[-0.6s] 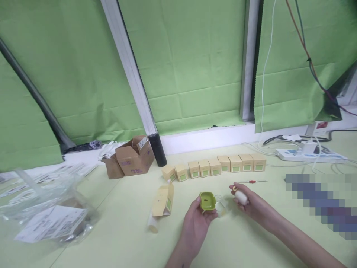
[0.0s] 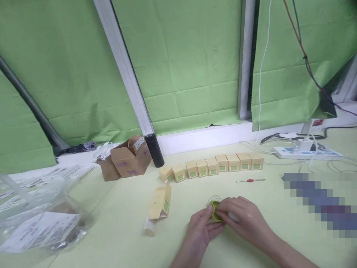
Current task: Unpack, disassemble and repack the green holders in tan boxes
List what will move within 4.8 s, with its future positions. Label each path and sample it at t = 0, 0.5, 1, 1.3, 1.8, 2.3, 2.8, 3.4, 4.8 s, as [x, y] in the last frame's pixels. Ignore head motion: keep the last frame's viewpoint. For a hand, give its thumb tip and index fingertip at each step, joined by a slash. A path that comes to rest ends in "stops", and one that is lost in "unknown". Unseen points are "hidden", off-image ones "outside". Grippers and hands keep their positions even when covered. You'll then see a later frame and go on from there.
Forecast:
green holder lid: [216, 211] [217, 214] [221, 215] [223, 221] [222, 222] [223, 219] [214, 207] [218, 221] [220, 226]
white round insert with yellow tab: hidden hidden [236, 216] [236, 216] [234, 218] [238, 220] [231, 197] [221, 214] [222, 219]
left hand: [212, 206]/[223, 209] [213, 207]/[222, 215] [220, 217]/[219, 221] [227, 226]/[217, 225] [221, 229]/[214, 224] [221, 226]/[216, 224] [204, 202]/[215, 201] [213, 207]/[227, 216] [212, 212]/[228, 218]
right hand: [222, 211]/[220, 216] [221, 212]/[219, 216] [226, 211]/[224, 218] [225, 219]/[224, 226] [226, 236]/[217, 211] [225, 231]/[223, 223] [229, 198]/[224, 189] [223, 224]/[215, 205] [225, 226]/[210, 216]

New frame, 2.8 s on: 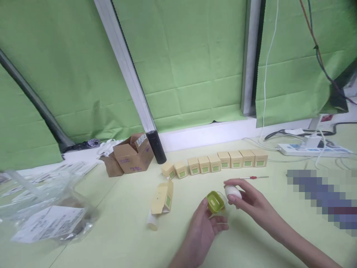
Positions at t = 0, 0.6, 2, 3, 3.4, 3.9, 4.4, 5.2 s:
green holder lid: [216, 203] [219, 216] [221, 221] [221, 224] [214, 219] [216, 222] [217, 222] [224, 213]
clear plastic cup: [216, 199] [216, 199] [216, 199] [216, 199] [216, 199] [216, 199] [216, 199] [218, 220]
white round insert with yellow tab: [233, 193] [222, 210] [222, 215] [223, 220] [213, 215] [217, 220] [216, 218] hidden
left hand: [205, 198]/[217, 197] [214, 203]/[229, 212] [214, 208]/[230, 214] [213, 210]/[227, 218] [217, 210]/[217, 209] [226, 219]/[222, 217] [223, 214]/[222, 212] [222, 230]/[218, 211]
right hand: [231, 195]/[226, 186] [224, 220]/[216, 201] [227, 221]/[211, 211] [220, 231]/[209, 217] [227, 220]/[219, 217] [232, 230]/[231, 232] [230, 229]/[222, 216] [238, 224]/[216, 209]

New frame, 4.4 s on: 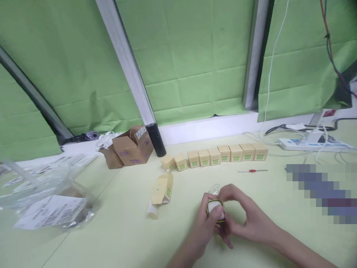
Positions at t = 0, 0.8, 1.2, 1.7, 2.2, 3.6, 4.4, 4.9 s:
tan box with green label: [162, 190] [162, 190] [162, 190] [191, 192] [221, 216] [213, 203] [222, 207] [221, 208]
green holder lid: [216, 211] [223, 204] [224, 204] [225, 184] hidden hidden hidden hidden
clear plastic cup: [215, 190] [217, 210] [216, 207] [219, 188] hidden hidden hidden hidden
left hand: [222, 204]/[221, 203] [221, 220]/[217, 202] [217, 213]/[213, 197] [188, 188]/[183, 173] [216, 208]/[221, 191] [206, 193]/[211, 190] [221, 220]/[214, 198] [222, 220]/[217, 195]
right hand: [229, 218]/[222, 207] [237, 214]/[215, 200] [233, 215]/[214, 209] [222, 187]/[221, 176] [225, 186]/[223, 195] [221, 215]/[213, 212] [224, 196]/[218, 189] [220, 194]/[214, 195]

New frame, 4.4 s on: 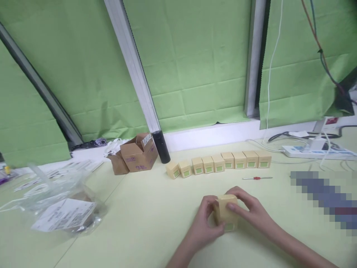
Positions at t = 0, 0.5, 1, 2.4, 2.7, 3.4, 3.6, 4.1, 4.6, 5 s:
tan box with green label: [227, 212] [227, 213] [212, 210] [168, 174] [169, 173] [164, 173] stops
tan box with green label: [264, 160] [264, 160] [264, 160] [264, 160] [261, 159] [262, 161] [269, 154] [229, 206] [223, 201] [227, 205]
left hand: [227, 226]/[220, 204] [228, 226]/[222, 201] [212, 223]/[208, 200] [184, 172]/[178, 157] [185, 170]/[180, 160] [181, 165]/[180, 160] [199, 189]/[201, 184] [229, 226]/[219, 187] [219, 214]/[220, 192] [217, 218]/[230, 207]
right hand: [229, 201]/[223, 195] [225, 199]/[220, 201] [231, 188]/[226, 185] [230, 158]/[229, 146] [239, 159]/[236, 151] [249, 156]/[248, 151] [258, 156]/[256, 149] [230, 216]/[224, 199] [232, 211]/[230, 201] [231, 208]/[225, 205]

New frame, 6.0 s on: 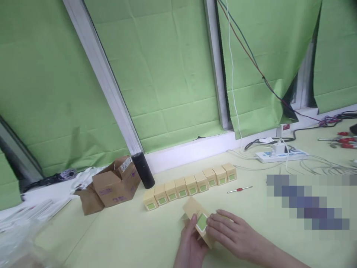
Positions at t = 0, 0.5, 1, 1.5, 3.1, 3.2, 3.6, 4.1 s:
tan box with green label: [201, 223] [179, 213] [148, 244] [146, 241] stops
tan box with green label: [230, 173] [230, 173] [235, 177] [215, 225] [191, 217] [187, 215] [166, 221] [144, 235]
green holder with clear base: [227, 213] [235, 213] [243, 212] stops
left hand: [197, 215]/[201, 213] [174, 208]/[174, 206] [150, 223]/[135, 209] [215, 238]/[206, 202] [192, 209]/[198, 206] [187, 206]/[194, 204] [164, 210]/[172, 204] [146, 226]/[134, 222]
right hand: [217, 236]/[205, 231] [209, 214]/[202, 209] [236, 178]/[232, 170] [225, 223]/[212, 213] [211, 235]/[198, 227] [208, 230]/[194, 222] [178, 217]/[168, 217] [206, 175]/[201, 167]

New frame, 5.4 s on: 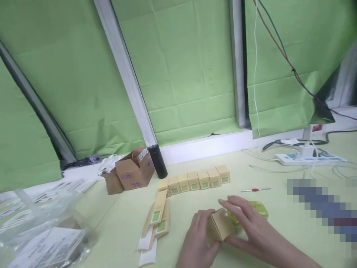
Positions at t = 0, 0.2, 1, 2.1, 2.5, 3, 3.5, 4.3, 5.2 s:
tan box with green label: [220, 225] [224, 230] [195, 211] [154, 218] [150, 213] [150, 213] [150, 213] [150, 213] hidden
tan box with green label: [224, 175] [224, 175] [224, 175] [224, 177] [224, 188] [220, 220] [211, 216] [201, 206] [144, 212]
green holder with clear base: hidden hidden [227, 222] [231, 241] stops
green holder with clear base: hidden hidden hidden hidden hidden hidden [212, 212] [236, 202] [238, 205]
left hand: [218, 241]/[217, 212] [219, 241]/[221, 214] [194, 222]/[193, 202] [153, 213]/[138, 202] [198, 213]/[186, 186] [215, 232]/[216, 204] [205, 228]/[218, 221] [201, 203]/[204, 200] [146, 210]/[134, 203]
right hand: [231, 232]/[221, 212] [235, 224]/[222, 218] [236, 218]/[235, 222] [219, 170]/[217, 165] [234, 194]/[226, 182] [233, 221]/[226, 213] [227, 226]/[218, 219] [232, 206]/[220, 196] [210, 175]/[209, 170]

